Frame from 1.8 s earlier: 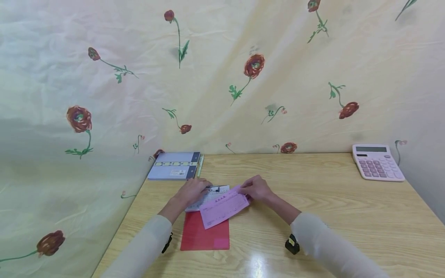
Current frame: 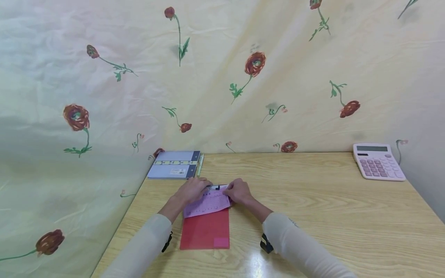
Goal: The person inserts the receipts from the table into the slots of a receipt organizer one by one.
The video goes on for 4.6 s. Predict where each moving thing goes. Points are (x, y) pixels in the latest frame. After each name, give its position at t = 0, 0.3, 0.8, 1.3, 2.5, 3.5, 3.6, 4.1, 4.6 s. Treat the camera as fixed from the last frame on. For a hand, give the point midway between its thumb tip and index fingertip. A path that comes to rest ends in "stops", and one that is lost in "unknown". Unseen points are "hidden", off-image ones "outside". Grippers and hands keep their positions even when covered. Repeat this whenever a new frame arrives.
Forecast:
left hand: (217, 187) (217, 187) (217, 187) (217, 187) (217, 185) (206, 203) (206, 205) (205, 209) unknown
right hand: (231, 192) (233, 192) (233, 192) (233, 191) (241, 191) (237, 200) (235, 204) (233, 210) unknown

